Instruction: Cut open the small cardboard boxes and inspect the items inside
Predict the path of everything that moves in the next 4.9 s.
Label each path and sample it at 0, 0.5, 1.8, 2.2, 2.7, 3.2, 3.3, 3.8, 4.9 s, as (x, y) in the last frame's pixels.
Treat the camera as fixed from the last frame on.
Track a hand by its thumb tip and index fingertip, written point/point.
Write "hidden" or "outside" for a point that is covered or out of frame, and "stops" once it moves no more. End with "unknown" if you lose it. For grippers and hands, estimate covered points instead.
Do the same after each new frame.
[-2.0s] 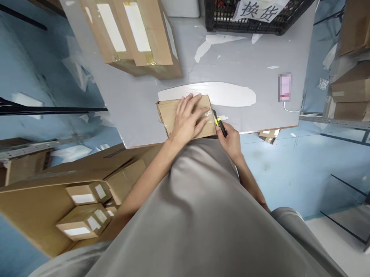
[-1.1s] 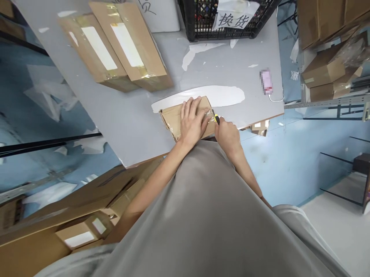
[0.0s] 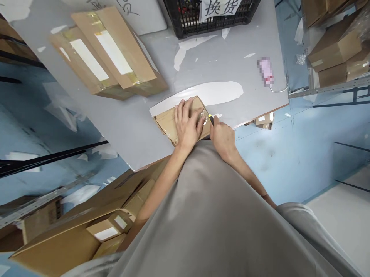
black and yellow utility knife: (212, 120) (214, 122) (215, 123) (217, 123) (220, 131) (219, 131) (219, 131) (221, 130) (219, 117)
left hand: (205, 117)/(203, 108) (206, 118)/(203, 107) (205, 118)/(202, 110) (205, 118)/(202, 109) (203, 119)/(200, 110) (205, 118)/(200, 110) (206, 118)/(200, 111) (206, 118)/(202, 109) (143, 132)/(152, 131)
right hand: (214, 125)/(214, 120) (218, 128)/(216, 128) (220, 131)/(219, 128) (219, 127)/(218, 126) (220, 135)/(219, 133) (221, 134)/(218, 130) (221, 134)/(219, 129) (220, 133)/(217, 131) (207, 112)/(214, 117)

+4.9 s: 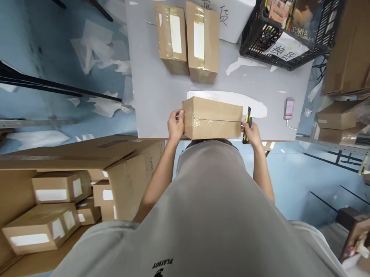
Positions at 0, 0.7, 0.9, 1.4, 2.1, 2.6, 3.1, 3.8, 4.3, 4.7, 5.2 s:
small brown cardboard box: (213, 119) (213, 119) (213, 119) (212, 120) (215, 118) (216, 118) (211, 118) (220, 112) stops
black and yellow utility knife: (247, 126) (214, 123) (209, 123) (208, 122) (217, 119) (251, 119) (245, 119) (250, 114) (249, 120) (230, 126) (207, 122)
left hand: (181, 109)/(184, 112) (197, 126)/(197, 113) (197, 126)/(199, 115) (196, 126)/(199, 115) (195, 126)/(198, 114) (194, 122)/(194, 112) (193, 117)/(186, 111) (188, 114)/(184, 108) (196, 108)/(196, 101) (203, 102)/(202, 95) (202, 103)/(202, 96)
right hand: (242, 118)/(242, 124) (212, 124)/(212, 120) (207, 126)/(209, 122) (205, 125)/(208, 120) (215, 120)/(217, 119) (250, 120)/(250, 120) (243, 118)/(239, 118) (249, 112)/(241, 111) (248, 117)/(245, 112) (224, 123)/(223, 123) (202, 122)/(202, 116)

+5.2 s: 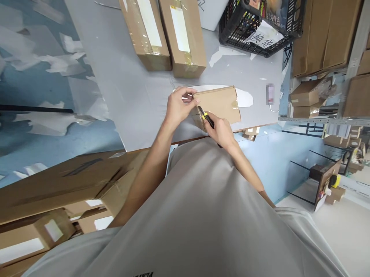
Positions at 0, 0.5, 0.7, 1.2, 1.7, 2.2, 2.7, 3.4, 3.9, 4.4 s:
black and yellow utility knife: (209, 119) (205, 119) (206, 124) (207, 122) (206, 121) (206, 122) (207, 122) (205, 119) (206, 125) (205, 126)
right hand: (205, 120)/(202, 114) (206, 122)/(205, 118) (208, 127)/(207, 126) (208, 124)/(205, 119) (205, 122)/(203, 112) (204, 123)/(202, 113) (205, 123)/(202, 112) (206, 122)/(205, 118) (210, 127)/(207, 127) (212, 129)/(208, 128)

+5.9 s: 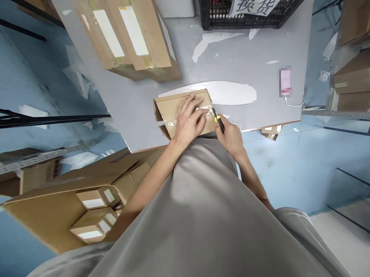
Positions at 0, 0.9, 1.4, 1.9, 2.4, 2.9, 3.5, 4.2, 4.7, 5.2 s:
black and yellow utility knife: (220, 122) (215, 121) (214, 122) (214, 122) (214, 121) (215, 121) (235, 125) (244, 107) (243, 113) (243, 113)
left hand: (208, 115)/(208, 113) (207, 117)/(207, 114) (206, 117)/(209, 114) (205, 117)/(209, 114) (206, 117)/(210, 113) (206, 118)/(211, 114) (203, 115)/(205, 114) (165, 123)/(151, 116) (165, 120)/(157, 115) (169, 121)/(166, 116)
right hand: (220, 125)/(217, 114) (212, 124)/(216, 113) (211, 123)/(218, 114) (212, 124)/(218, 115) (212, 124)/(218, 114) (216, 127)/(219, 122) (231, 122)/(232, 117) (235, 108)/(235, 103) (213, 108)/(210, 101) (213, 110)/(210, 103)

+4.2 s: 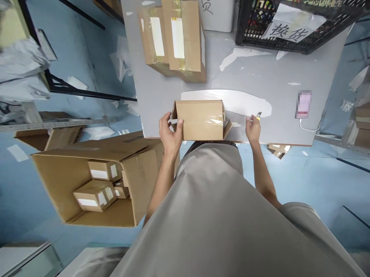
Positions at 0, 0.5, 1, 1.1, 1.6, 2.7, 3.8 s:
small brown cardboard box: (199, 120) (200, 121) (204, 121) (204, 121) (201, 114) (210, 125) (207, 113)
left hand: (182, 121)/(172, 112) (183, 118)/(177, 112) (186, 119)/(184, 114) (185, 119)/(185, 115) (218, 123)/(213, 110) (203, 135)/(205, 127) (195, 134)/(200, 137)
right hand: (248, 120)/(249, 115) (227, 116)/(226, 109) (227, 118)/(226, 111) (225, 118)/(222, 113) (229, 114)/(225, 114) (225, 121)/(221, 111) (223, 85)/(228, 90)

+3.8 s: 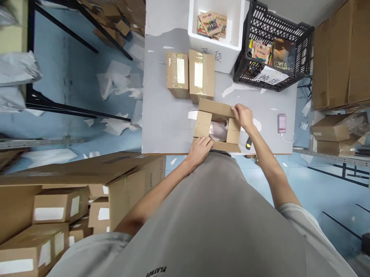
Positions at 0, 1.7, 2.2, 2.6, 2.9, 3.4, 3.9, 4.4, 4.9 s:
small brown cardboard box: (218, 127) (221, 132) (222, 134) (222, 135) (221, 133) (223, 131) (227, 132) stops
pink and yellow children's book: hidden hidden hidden hidden hidden (203, 120) (195, 117) (211, 127) (222, 132)
clear plastic packing wrap: (219, 131) (232, 130) (232, 130) (230, 131) (228, 133) (220, 133) (212, 138) hidden hidden
left hand: (209, 144)/(211, 148) (219, 139)/(218, 133) unknown
right hand: (232, 107)/(233, 110) (223, 139)/(235, 121) (228, 137)/(232, 123) (228, 135)/(231, 124) (230, 133)/(231, 125) (220, 133)/(217, 129) (219, 132)/(216, 129) (216, 137)/(217, 138) (231, 137)/(231, 139)

